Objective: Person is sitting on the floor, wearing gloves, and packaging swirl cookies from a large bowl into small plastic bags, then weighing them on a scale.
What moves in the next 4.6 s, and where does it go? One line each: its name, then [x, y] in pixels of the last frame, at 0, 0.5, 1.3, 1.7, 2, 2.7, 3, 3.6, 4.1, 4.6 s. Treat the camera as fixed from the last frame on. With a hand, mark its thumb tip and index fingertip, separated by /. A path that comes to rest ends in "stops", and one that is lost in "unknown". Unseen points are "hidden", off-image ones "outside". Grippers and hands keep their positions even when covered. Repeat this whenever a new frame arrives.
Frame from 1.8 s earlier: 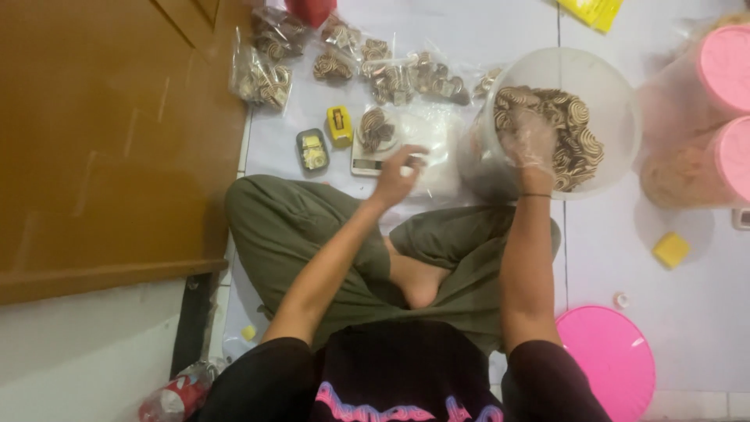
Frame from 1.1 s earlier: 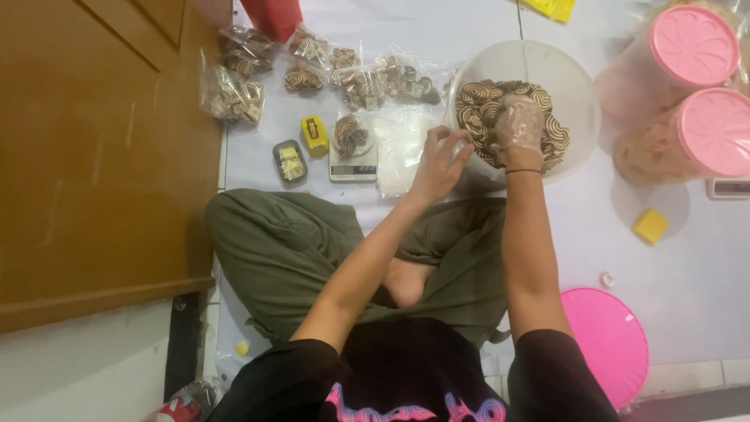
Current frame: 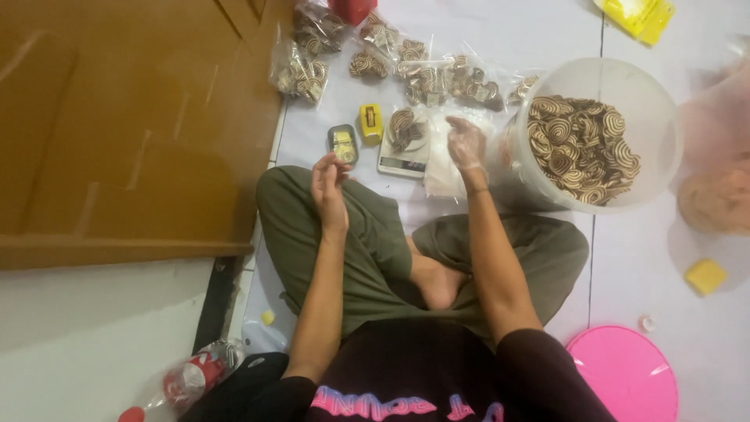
left hand: [331, 164]/[333, 153] [415, 167]/[409, 148] [540, 184]/[547, 159] [545, 186]/[546, 169] [544, 186]/[549, 167] [431, 218]/[435, 204] [391, 187]/[396, 177] [465, 195]/[468, 169] [504, 167]/[529, 148] [507, 176]/[533, 154]
right hand: [456, 132]/[446, 116] [538, 132]/[537, 121] [537, 142]/[543, 140] [558, 122]/[553, 119] [552, 123]/[549, 124] [461, 128]/[466, 126] [447, 121]/[450, 113] [526, 119]/[528, 99] [573, 115]/[586, 99] [556, 102]/[547, 103]

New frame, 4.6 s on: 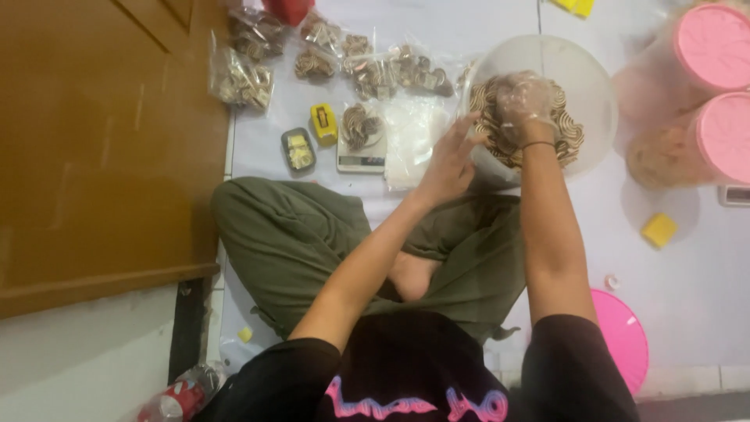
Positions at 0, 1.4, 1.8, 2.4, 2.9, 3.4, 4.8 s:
left hand: [465, 162]/[486, 138] [458, 167]/[484, 140] [461, 165]/[486, 135] [299, 155]/[300, 141] [306, 136]/[304, 122] [362, 167]/[368, 157] [300, 157]/[303, 150]
right hand: [505, 84]/[497, 86] [504, 92]/[502, 95] [510, 56]/[518, 70] [396, 114]/[400, 116] [409, 140]/[407, 136] [422, 157]/[410, 148] [403, 121]/[399, 119]

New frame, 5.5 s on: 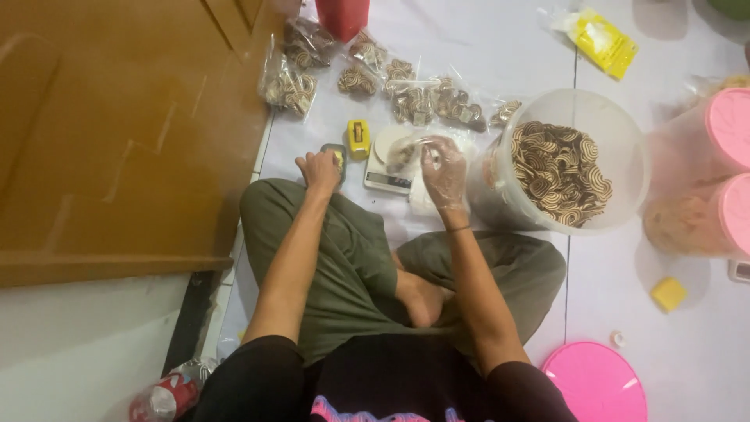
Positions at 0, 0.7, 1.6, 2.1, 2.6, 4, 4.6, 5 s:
clear plastic bag of swirl cookies: [405, 154] [425, 175] [448, 178] [452, 184] [445, 183] [421, 185] [423, 197] [436, 202]
small pale yellow packet: hidden hidden [449, 147] [436, 144] [418, 118] [435, 115] [426, 121] [421, 125]
left hand: [335, 165]/[336, 165] [337, 158]/[337, 157] [439, 165]/[454, 150] [449, 175]/[443, 146] [448, 151]/[423, 113] [432, 150]/[435, 109] [405, 176]/[395, 144] [413, 140]/[420, 123]
right hand: [425, 148]/[419, 145] [437, 168]/[442, 162] [462, 174]/[464, 160] [468, 175]/[471, 164] [464, 171]/[469, 158] [441, 182]/[423, 168] [452, 169]/[433, 169] [459, 178]/[444, 171]

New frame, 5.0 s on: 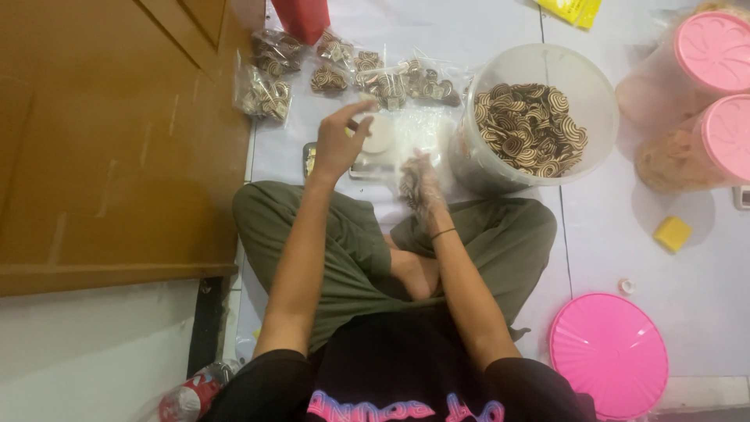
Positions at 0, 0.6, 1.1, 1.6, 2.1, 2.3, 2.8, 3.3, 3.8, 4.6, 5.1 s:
clear plastic bag of swirl cookies: [410, 179] [419, 172] [422, 171] [403, 174] [412, 171] [410, 175] [411, 177] [409, 178] [396, 180] stops
small pale yellow packet: [375, 103] [385, 115] [358, 115] [370, 92] [342, 91] [360, 107] [360, 113] [361, 135] [372, 153] [393, 172] [397, 177]
left hand: [370, 119]/[374, 101] [402, 162]/[392, 116] [380, 151]/[359, 110] [396, 133]/[374, 85] [353, 124]/[342, 89] [360, 140]/[362, 105] [383, 164]/[364, 107] [363, 149]/[358, 131] [362, 161]/[365, 154] [390, 177]/[391, 168] [394, 182]/[386, 172]
right hand: [428, 151]/[415, 148] [443, 144]/[424, 150] [447, 142]/[441, 130] [408, 160]/[414, 149] [441, 150]/[428, 143] [436, 146]/[422, 145] [435, 146]/[424, 147] [434, 148]/[425, 147] [425, 152]/[410, 144] stops

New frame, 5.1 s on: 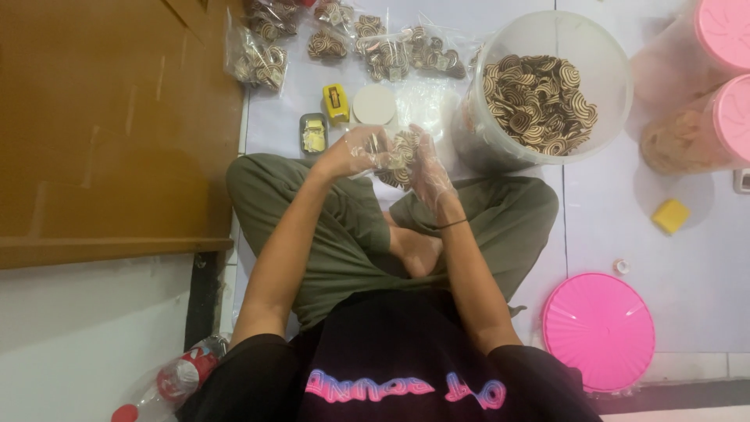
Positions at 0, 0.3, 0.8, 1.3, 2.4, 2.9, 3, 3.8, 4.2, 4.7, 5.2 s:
clear plastic bag of swirl cookies: [395, 161] [395, 159] [395, 161] [394, 159] [396, 161] [425, 147] [424, 142] [392, 162] [393, 166] [386, 174] [402, 158]
left hand: [397, 159]/[389, 148] [395, 165]/[392, 148] [399, 163]/[397, 152] [397, 155]/[393, 146] [401, 158]/[397, 149] [346, 82]/[352, 81] [365, 106]/[352, 78] [377, 119]/[394, 118] [388, 138]/[393, 136] [367, 135]/[384, 137] [349, 133]/[367, 128]
right hand: [427, 130]/[413, 121] [429, 132]/[415, 121] [422, 130]/[409, 117] [433, 129]/[411, 125] [413, 138]/[395, 132] [434, 144]/[430, 131] [439, 140]/[435, 123] [404, 154]/[405, 147] [413, 140]/[412, 123] [416, 128]/[416, 128] [425, 125]/[423, 126]

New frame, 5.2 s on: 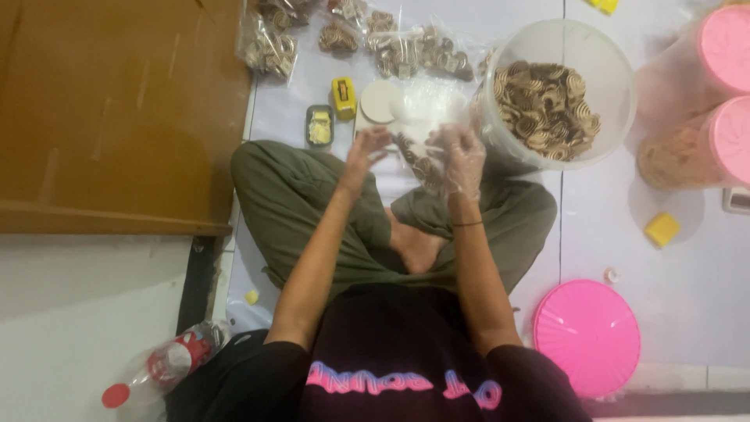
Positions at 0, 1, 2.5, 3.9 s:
left hand: [366, 130]/[383, 125] [393, 122]/[392, 118] [390, 140]/[398, 142] [400, 138]/[403, 129]
right hand: [444, 127]/[442, 128] [441, 130]/[438, 123] [457, 145]/[448, 137] [461, 138]/[456, 135]

